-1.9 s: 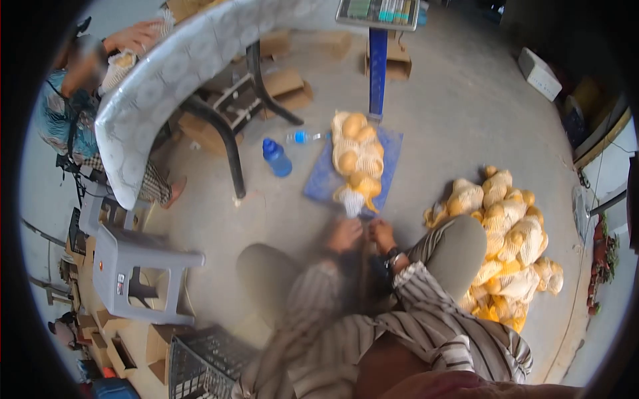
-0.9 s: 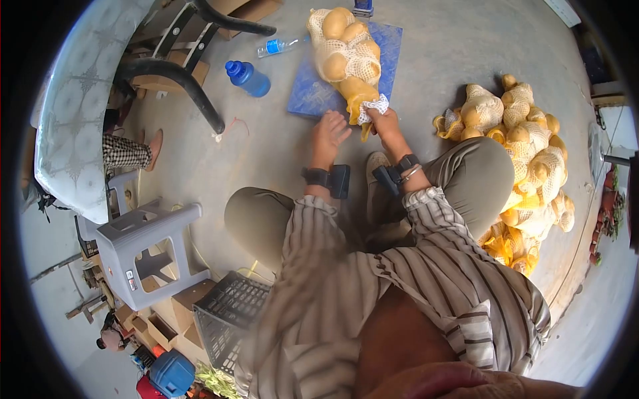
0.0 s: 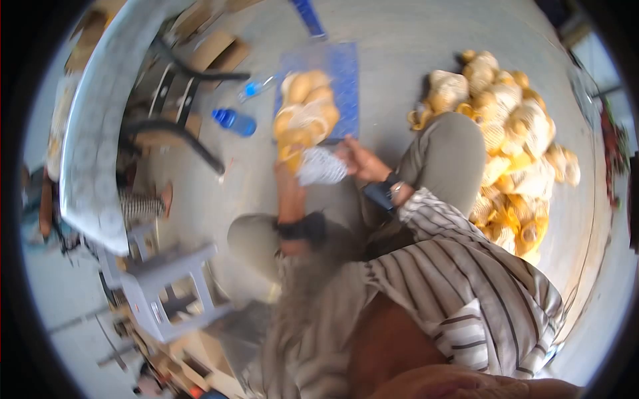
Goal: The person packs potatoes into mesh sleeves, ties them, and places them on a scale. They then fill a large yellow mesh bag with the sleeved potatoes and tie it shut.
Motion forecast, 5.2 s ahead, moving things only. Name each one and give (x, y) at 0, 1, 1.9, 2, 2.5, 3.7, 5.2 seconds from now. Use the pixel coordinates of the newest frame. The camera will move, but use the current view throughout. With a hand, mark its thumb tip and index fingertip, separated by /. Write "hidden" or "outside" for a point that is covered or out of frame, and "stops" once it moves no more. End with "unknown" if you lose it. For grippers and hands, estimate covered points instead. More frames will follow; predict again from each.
filled yellow mesh bag of potatoes: (305, 118) (544, 129) (528, 225) (530, 217) (534, 188) stops
left hand: (293, 149)/(298, 143) (574, 198)/(561, 197) (546, 221)/(548, 205) (554, 206)/(556, 187) (424, 152)/(420, 136) (308, 178)/(308, 169) (318, 178)/(320, 172)
right hand: (348, 137)/(336, 146) (586, 181)/(572, 127) (544, 213)/(543, 204) (541, 205)/(532, 202) (477, 112)/(463, 115) (312, 147)/(311, 153) (319, 158)/(317, 163)

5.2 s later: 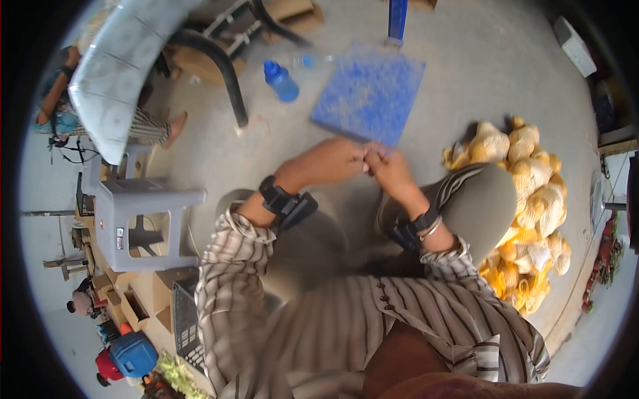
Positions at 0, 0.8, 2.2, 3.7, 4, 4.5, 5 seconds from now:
gray plastic stool: (143, 225) (143, 225) (143, 225) (143, 225) (143, 225) (135, 216) (126, 200)
left hand: (365, 172)/(367, 167) (346, 117)/(346, 115) unknown
right hand: (367, 153)/(362, 157) (352, 115)/(347, 118) unknown

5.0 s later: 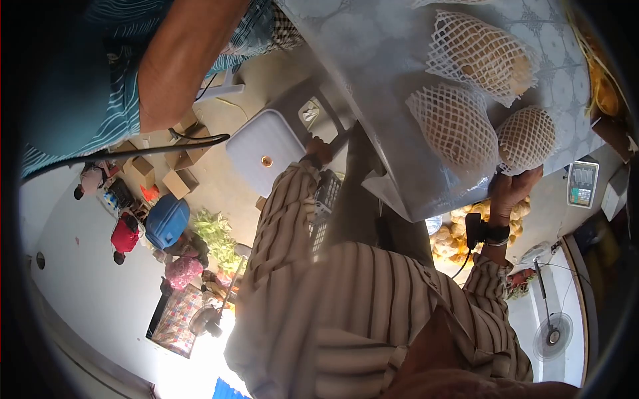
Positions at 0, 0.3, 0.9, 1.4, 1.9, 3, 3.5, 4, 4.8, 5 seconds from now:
gray plastic stool: (282, 140) (296, 140) (292, 134) hidden hidden hidden hidden hidden hidden hidden
bundle of empty yellow mesh bags: (605, 88) (605, 88) (605, 88) (605, 88) (605, 88) hidden hidden hidden (589, 48) (586, 45)
left hand: (328, 155)/(325, 155) (349, 155)/(348, 154) (243, 178)/(245, 172) (315, 125)/(313, 124) (463, 234)/(487, 228) (614, 161)/(615, 155) (580, 188)/(569, 176) unknown
right hand: (508, 153)/(530, 146) (510, 154)/(534, 147) (522, 166)/(536, 159) (460, 214)/(483, 211) (433, 215)/(450, 210) (437, 217)/(451, 214) stops

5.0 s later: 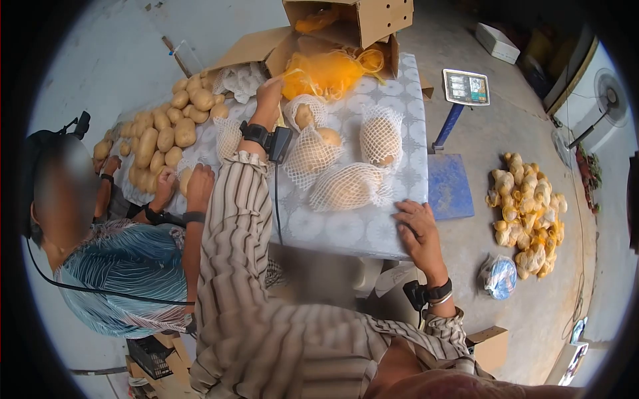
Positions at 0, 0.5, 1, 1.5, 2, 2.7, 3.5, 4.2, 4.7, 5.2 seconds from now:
single yellow mesh bag: (295, 80) (298, 76) (274, 54) (259, 207) (383, 268) (370, 268) (366, 271) (372, 274) (400, 259) (392, 280)
potato in white foam sleeve: (349, 188) (349, 188) (349, 188) (349, 188) (349, 188) (349, 188) (349, 188) (349, 188) (355, 183) (387, 244)
left hand: (283, 81)/(285, 78) (292, 75)/(293, 79) (255, 45)/(257, 39) (356, 163)/(356, 153) (388, 241)/(390, 234) (363, 249)/(368, 241) (348, 251)/(355, 244) (358, 259)/(367, 240) (361, 202)/(360, 163) (362, 258)/(388, 218)
right hand: (403, 229)/(398, 218) (404, 229)/(399, 219) (404, 228)/(398, 219) (402, 236)/(403, 213) (394, 259)/(388, 251) (387, 269)/(382, 259) (386, 276)/(381, 263) (401, 276)/(389, 269) (445, 239)/(423, 228) (428, 228)/(411, 219)

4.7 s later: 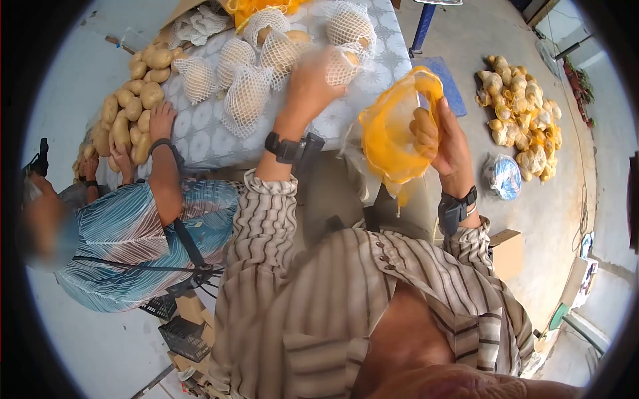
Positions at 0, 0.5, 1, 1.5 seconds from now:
single yellow mesh bag: (399, 130) (397, 159) (388, 115) (366, 105)
potato in white foam sleeve: (332, 68) (381, 106) (406, 100) (385, 76)
left hand: (343, 85)/(332, 46) (354, 113)/(375, 82) (411, 128)/(395, 71) (393, 103)/(366, 51)
right hand: (444, 100)/(417, 92) (423, 92)/(401, 88) (450, 93)/(429, 84) (435, 90)/(421, 79)

